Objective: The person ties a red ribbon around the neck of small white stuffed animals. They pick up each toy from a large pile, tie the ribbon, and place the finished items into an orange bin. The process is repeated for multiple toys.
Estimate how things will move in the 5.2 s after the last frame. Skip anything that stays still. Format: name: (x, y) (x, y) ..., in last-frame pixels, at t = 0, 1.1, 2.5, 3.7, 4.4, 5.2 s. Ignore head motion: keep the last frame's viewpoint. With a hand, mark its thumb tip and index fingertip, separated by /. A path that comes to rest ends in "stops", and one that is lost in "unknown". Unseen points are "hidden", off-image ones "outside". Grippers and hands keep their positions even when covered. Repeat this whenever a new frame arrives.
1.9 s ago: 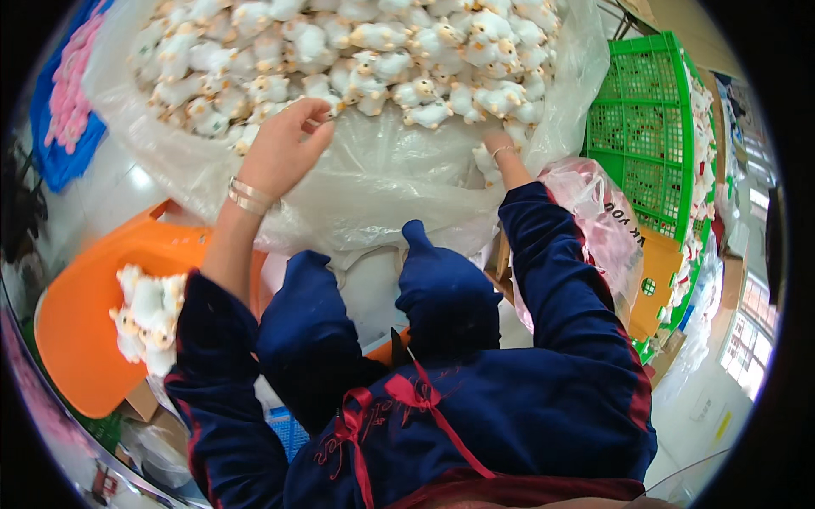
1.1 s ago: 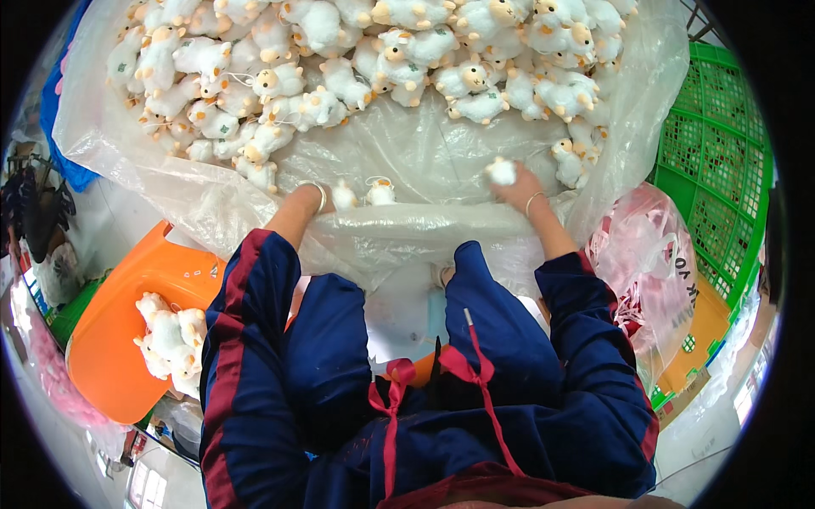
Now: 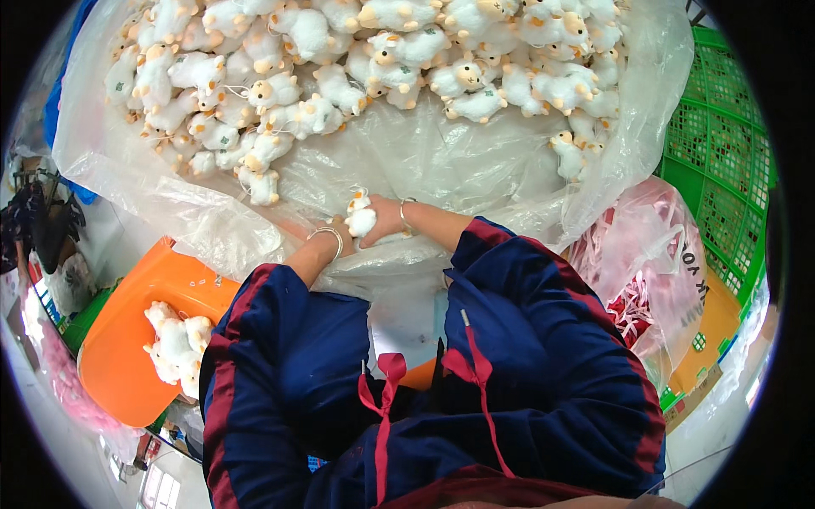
white plush sheep: hidden (333, 137) (207, 407) (221, 369) (204, 376) (213, 382)
white plush sheep: (362, 221) (354, 89) (173, 369) (151, 322) (254, 395) (251, 407)
bunch of white plush sheep: hidden (346, 115) (194, 390) (195, 341) stops
left hand: (354, 255)/(348, 231) (323, 109)/(341, 108) (189, 405)/(189, 378) (211, 365)/(215, 354) (196, 377)/(199, 369) (207, 390)/(201, 372)
right hand: (363, 250)/(353, 221) (334, 105)/(353, 80) (159, 368)/(158, 339) (127, 313)/(144, 286) (264, 383)/(245, 378) (210, 390)/(206, 380)

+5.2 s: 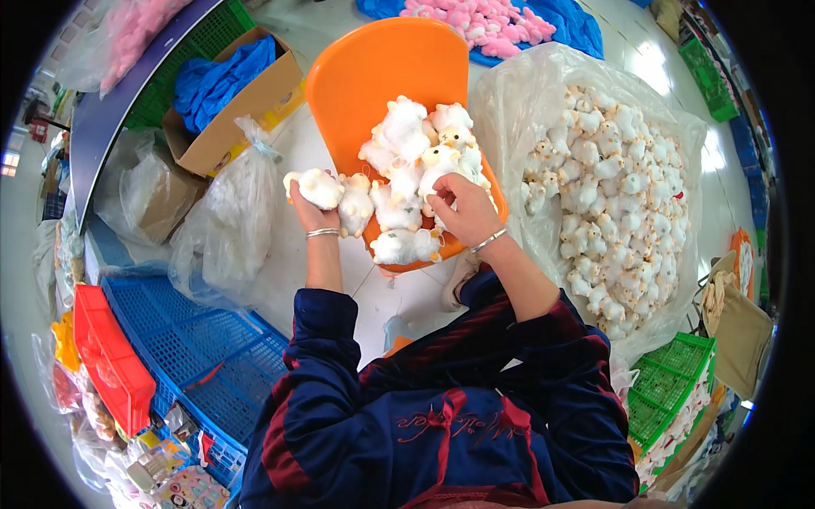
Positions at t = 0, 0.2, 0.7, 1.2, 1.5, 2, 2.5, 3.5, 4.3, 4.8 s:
white plush sheep: (316, 188) (319, 213) (328, 204) (347, 175) (335, 182) (359, 174) (359, 174) hidden hidden hidden
white plush sheep: hidden hidden hidden hidden hidden hidden hidden hidden (541, 261) (541, 281)
left hand: (290, 181)/(312, 170) (302, 197)/(318, 187) (324, 197)/(330, 187) (341, 162)/(341, 154) (326, 165)/(333, 164) (417, 240)/(420, 203) (524, 279)/(534, 265) (556, 299)/(549, 294) (551, 271)/(543, 263) (541, 298)/(541, 285)
right hand: (432, 199)/(439, 193) (437, 200)/(443, 199) (437, 204)/(439, 205) (448, 195)/(450, 195) (475, 171)/(475, 170) (669, 156)/(664, 146) (615, 314)/(610, 314) (558, 338)/(566, 353) (575, 339)/(585, 354) (562, 335)/(570, 335)

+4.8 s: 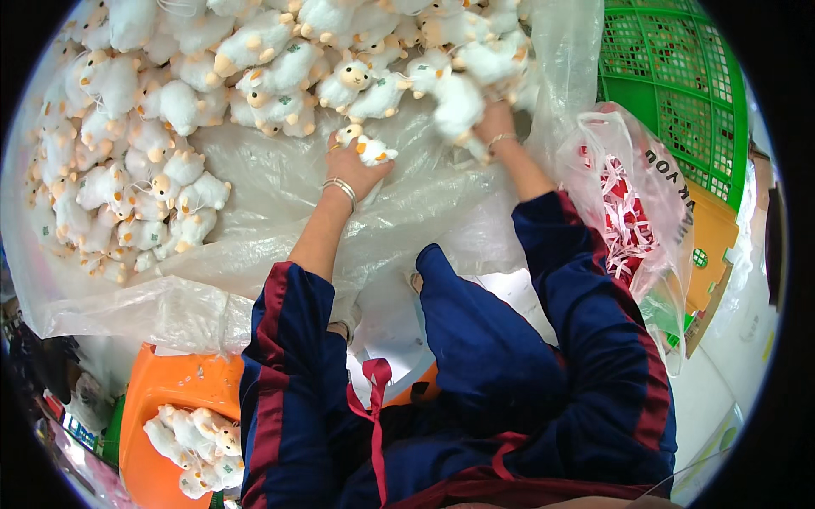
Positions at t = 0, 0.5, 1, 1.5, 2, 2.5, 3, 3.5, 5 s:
white plush sheep: (357, 150) (293, 208) (257, 177) (341, 165) (362, 162) (170, 242) outside (220, 467) (257, 460)
white plush sheep: (458, 108) (387, 186) (443, 102) (437, 119) (406, 115) outside outside (176, 472) (155, 357)
bunch of white plush sheep: hidden hidden (380, 147) (394, 152) (384, 145) (155, 143) outside (208, 490) (240, 481)
left hand: (385, 164)/(365, 144) (298, 166)/(292, 169) (265, 162)/(262, 165) (355, 159)/(331, 130) (378, 182)/(365, 152) (208, 275)/(114, 210) outside (212, 474)/(193, 457) (256, 476)/(237, 454)
right hand: (470, 118)/(476, 100) (400, 207)/(403, 184) (434, 131)/(438, 115) (431, 132)/(422, 130) (389, 153)/(382, 145) (326, 72)/(303, 82) outside (186, 478)/(184, 456) (151, 384)/(161, 341)

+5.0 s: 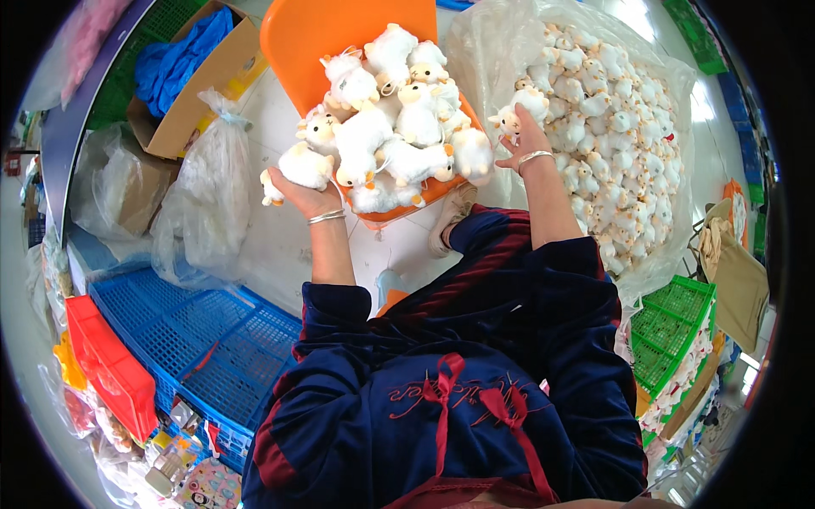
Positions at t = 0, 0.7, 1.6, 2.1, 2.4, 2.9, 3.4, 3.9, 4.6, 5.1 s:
white plush sheep: (298, 172) (300, 164) (287, 165) (283, 167) (276, 168) (310, 176) (271, 180) (284, 171) (435, 320) (426, 294)
white plush sheep: (522, 112) (472, 30) (381, 94) stops
white plush sheep: (318, 129) (318, 129) (318, 129) (318, 129) (313, 151) (310, 156) (307, 162) (308, 150) (431, 217) (467, 109)
left hand: (268, 168)/(291, 143) (278, 154)/(297, 137) (263, 155)/(291, 134) (267, 149)/(291, 138) (257, 153)/(282, 144) (309, 164)/(314, 147) (266, 166)/(285, 153) (278, 158)/(293, 144) (448, 329)/(458, 302) (445, 315)/(454, 279)
right hand: (515, 102)/(510, 113) (478, 26)/(456, 31) (433, 47)/(443, 63) (522, 86)/(508, 93) (585, 185)/(560, 184) (561, 222)/(537, 224) (580, 185)/(567, 167) (496, 199)/(490, 190) (434, 240)/(423, 206) (465, 124)/(469, 139)

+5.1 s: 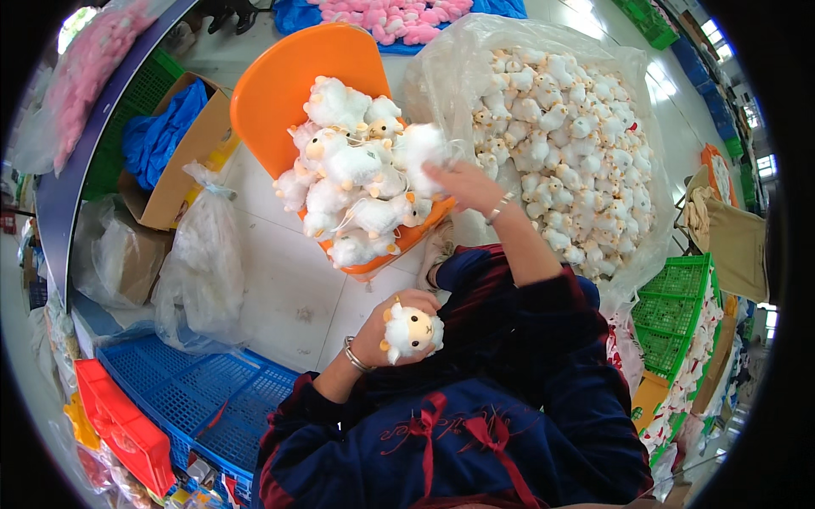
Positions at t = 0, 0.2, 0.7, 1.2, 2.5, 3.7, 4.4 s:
white plush sheep: (411, 332) (405, 326) (405, 316) (407, 311) (419, 308) (417, 297) (440, 259)
white plush sheep: (423, 155) (420, 157) (428, 154) (422, 157) (418, 162) (446, 248) hidden
left hand: (433, 349)/(434, 314) (427, 345)/(428, 309) (427, 335)/(426, 300) (428, 330)/(427, 294) (439, 328)/(439, 291) (437, 315)/(432, 286) (443, 285)/(437, 214)
right hand: (424, 170)/(433, 182) (417, 177)/(435, 172) (424, 164)/(446, 154) (427, 184)/(444, 159) (416, 177)/(439, 149) (430, 168)/(443, 171) (491, 206)/(487, 210)

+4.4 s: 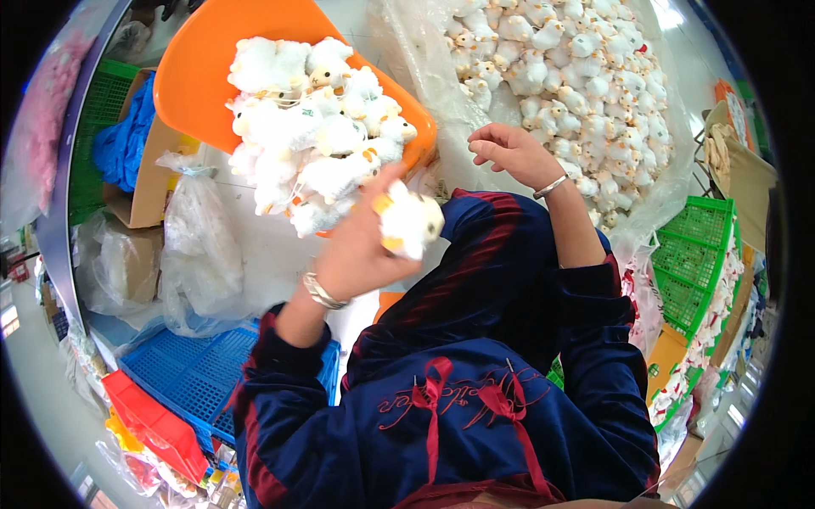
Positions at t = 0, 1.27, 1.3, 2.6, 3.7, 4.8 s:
white plush sheep: hidden hidden hidden (423, 222) (534, 317) (551, 265)
plastic bag of red ribbons: (641, 299) (641, 299) (641, 299) (625, 324) (607, 310) (622, 323)
left hand: (416, 250)/(397, 166) (430, 238)/(431, 230) (423, 236)/(421, 226) (409, 215)/(396, 182) (498, 333)/(513, 318) (517, 265)/(547, 256)
right hand: (474, 144)/(471, 148) (548, 129)/(537, 123) (567, 130)/(555, 124) (596, 299)/(602, 301) (593, 306)/(593, 303) (644, 330)/(639, 332)

